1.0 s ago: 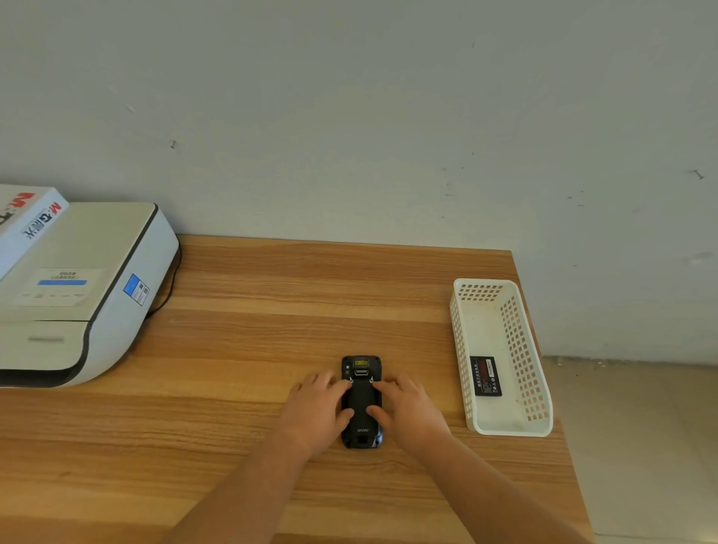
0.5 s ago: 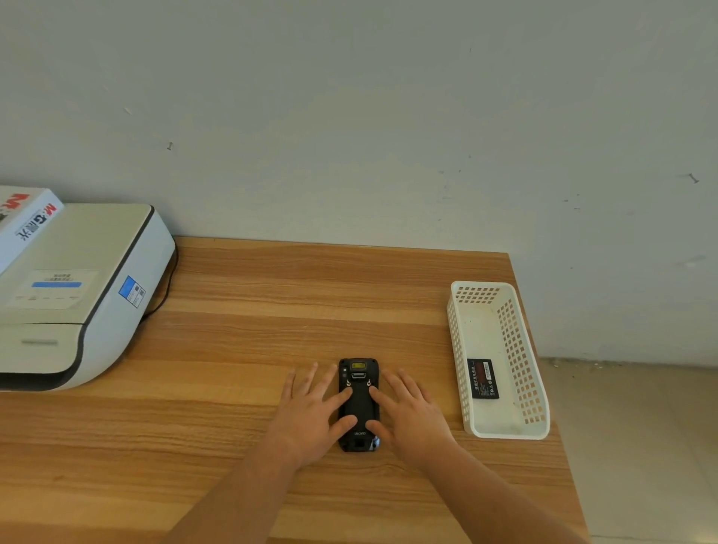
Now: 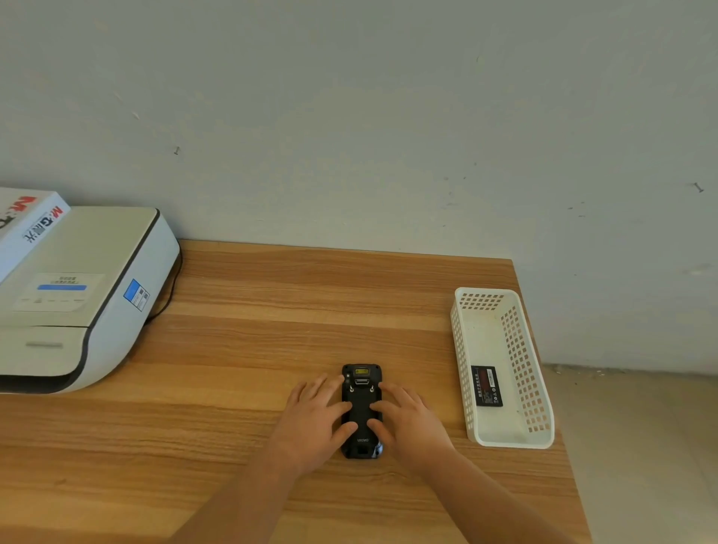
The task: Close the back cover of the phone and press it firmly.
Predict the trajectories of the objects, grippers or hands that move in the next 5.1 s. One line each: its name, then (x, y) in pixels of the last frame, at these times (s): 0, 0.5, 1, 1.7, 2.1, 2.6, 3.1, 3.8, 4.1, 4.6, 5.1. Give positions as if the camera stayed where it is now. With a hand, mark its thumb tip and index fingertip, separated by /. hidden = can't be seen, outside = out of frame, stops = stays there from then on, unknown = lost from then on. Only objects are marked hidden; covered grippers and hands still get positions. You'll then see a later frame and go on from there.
left hand: (357, 418)/(352, 396) (357, 401)/(354, 378) (356, 401)/(354, 378) (355, 400)/(353, 380) (356, 400)/(356, 379) (359, 402)/(363, 377) (355, 405)/(360, 379) (353, 403)/(357, 381) (355, 405)/(356, 380) (355, 403)/(349, 375) (353, 404)/(347, 377)
right hand: (370, 418)/(370, 401) (368, 403)/(370, 376) (368, 406)/(371, 379) (368, 406)/(370, 381) (367, 406)/(370, 381) (368, 406)/(366, 382) (368, 408)/(370, 389) (369, 408)/(372, 392) (370, 407)/(375, 396) (369, 409)/(372, 383) (369, 408)/(373, 384)

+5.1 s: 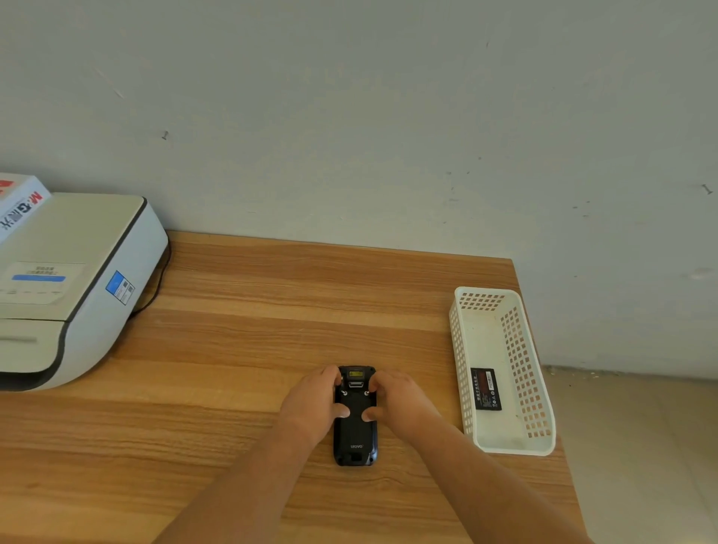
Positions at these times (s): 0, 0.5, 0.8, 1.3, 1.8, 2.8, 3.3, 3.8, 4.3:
left hand: (347, 406)/(341, 378) (347, 405)/(342, 378) (346, 405)/(341, 378) (349, 404)/(347, 380) (348, 405)/(354, 381) (344, 400)/(330, 399) (346, 396)/(332, 400) (347, 409)/(328, 405) (350, 419)/(326, 414)
right hand: (364, 411)/(368, 385) (364, 411)/(367, 385) (364, 411)/(368, 387) (362, 420)/(375, 377) (361, 426)/(374, 371) (366, 407)/(377, 396) (361, 400)/(380, 403) (364, 417)/(380, 409) (363, 425)/(383, 419)

